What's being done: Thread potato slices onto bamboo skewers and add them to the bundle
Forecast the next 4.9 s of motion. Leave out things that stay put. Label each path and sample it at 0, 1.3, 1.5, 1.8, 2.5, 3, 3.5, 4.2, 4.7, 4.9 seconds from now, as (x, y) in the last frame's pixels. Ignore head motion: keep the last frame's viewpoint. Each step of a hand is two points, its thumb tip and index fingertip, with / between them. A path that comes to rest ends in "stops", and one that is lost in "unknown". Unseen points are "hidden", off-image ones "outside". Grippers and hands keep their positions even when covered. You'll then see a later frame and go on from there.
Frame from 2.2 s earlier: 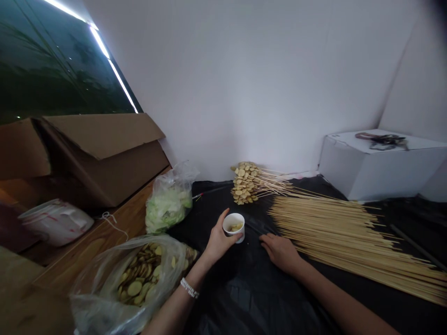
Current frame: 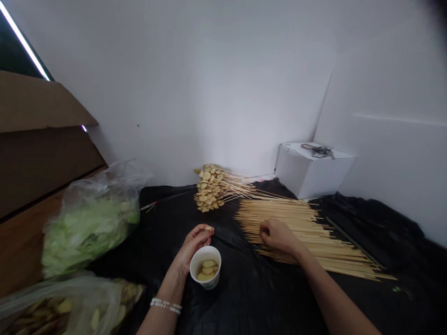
bamboo skewer: hidden hidden hidden hidden hidden (256, 237) (257, 242) (259, 246) (261, 254) (262, 256)
left hand: (210, 231)/(208, 227) (212, 233)/(210, 228) (212, 233)/(210, 228) (212, 233)/(210, 229) (212, 233)/(210, 230) (210, 233)/(211, 226) (212, 232)/(213, 226) (214, 233)/(215, 227) (216, 235)/(217, 229) (217, 236)/(217, 230)
right hand: (265, 232)/(263, 237) (267, 233)/(265, 235) (264, 233)/(262, 233) (264, 231)/(263, 232) (252, 229)/(252, 231) (228, 237)/(223, 230) (233, 241)/(224, 231) (231, 243)/(224, 233) (231, 245)/(225, 237) (232, 245)/(226, 239)

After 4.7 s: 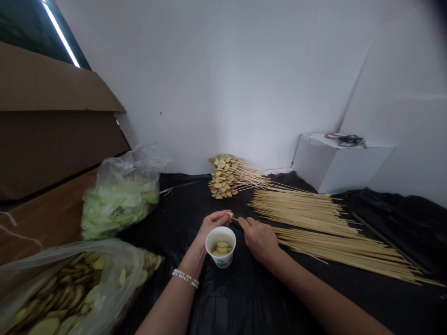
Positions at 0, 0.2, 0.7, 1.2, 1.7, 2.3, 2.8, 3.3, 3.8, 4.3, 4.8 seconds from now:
bamboo skewer: (277, 239) (277, 241) (264, 234) (269, 236) (268, 243) (253, 234) stops
black smartphone: (380, 229) (380, 229) (380, 229) (380, 229) (380, 229) (380, 229) (380, 229) (387, 217) (396, 206) (336, 225) (326, 231)
right hand: (245, 228)/(239, 221) (246, 228)/(240, 223) (244, 223)/(241, 224) (246, 227)/(241, 226) (242, 226)/(239, 228) (249, 215)/(252, 214) (387, 234)/(404, 226) (380, 232)/(397, 224) (386, 222)/(405, 207) (328, 239)/(335, 219) (317, 243)/(324, 221)

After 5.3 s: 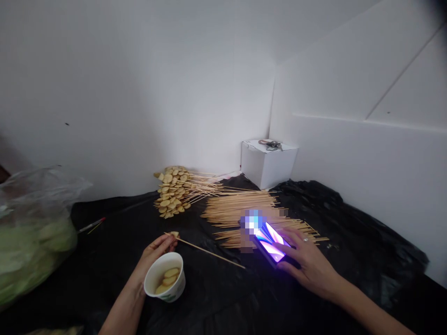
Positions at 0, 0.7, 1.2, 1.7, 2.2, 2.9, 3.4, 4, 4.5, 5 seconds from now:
right hand: (281, 264)/(271, 244) (278, 230)/(270, 219) (275, 256)/(265, 240) (276, 253)/(267, 237) (278, 250)/(271, 235) (282, 267)/(273, 248) (297, 241)/(291, 227) (292, 244)/(287, 230) stops

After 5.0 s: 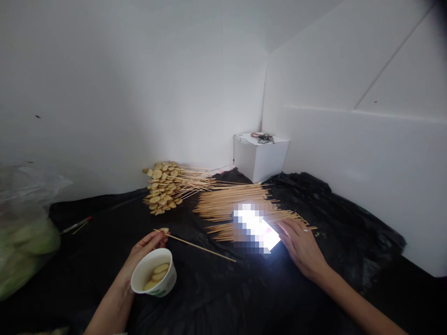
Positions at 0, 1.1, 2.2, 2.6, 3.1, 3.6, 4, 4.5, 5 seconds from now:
black smartphone: (258, 229) (258, 229) (253, 226) (251, 226) (257, 224) (283, 213) (280, 218) (279, 218) (290, 203)
right hand: (280, 235)/(277, 224) (280, 235)/(277, 224) (255, 240)/(263, 210) (257, 238)/(261, 209) (265, 238)/(268, 211) (291, 227)/(295, 203) (288, 232)/(293, 209) (285, 234)/(292, 211) (292, 217)/(307, 191)

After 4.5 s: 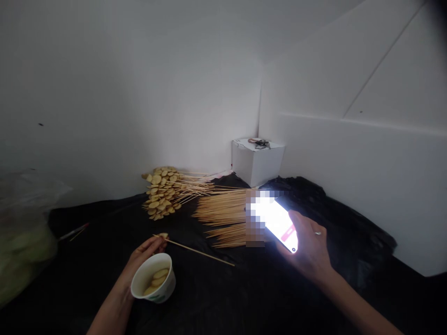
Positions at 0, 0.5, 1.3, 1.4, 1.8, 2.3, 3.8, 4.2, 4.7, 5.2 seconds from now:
black smartphone: (276, 221) (286, 207) (313, 175) (306, 185) (293, 201) (294, 203) (298, 206) stops
right hand: (283, 237)/(288, 214) (289, 220)/(302, 194) (317, 189)/(321, 171) (312, 198)/(313, 179) (300, 212)/(299, 192) (296, 211)/(302, 192) (184, 251)/(185, 250) (185, 252)/(185, 251) (183, 252)/(185, 251) (241, 209)/(241, 199)

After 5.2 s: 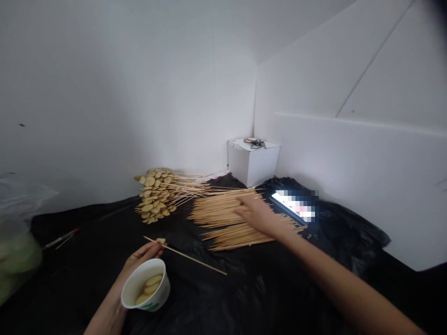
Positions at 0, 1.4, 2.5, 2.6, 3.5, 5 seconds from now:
potato slice: (161, 241) (159, 242) (153, 243) (152, 243) (148, 242) (158, 249)
black smartphone: (293, 206) (289, 197) (290, 214) stops
left hand: (162, 247)/(160, 240) (160, 248)/(157, 240) (156, 245)/(154, 243) (154, 244)/(154, 243) (149, 244)/(150, 242) (150, 244)/(159, 248)
right hand: (237, 211)/(237, 201) (294, 205)/(300, 186) (187, 246)/(189, 234) (173, 258)/(178, 254) (183, 254)/(180, 257) (176, 253)/(173, 264)

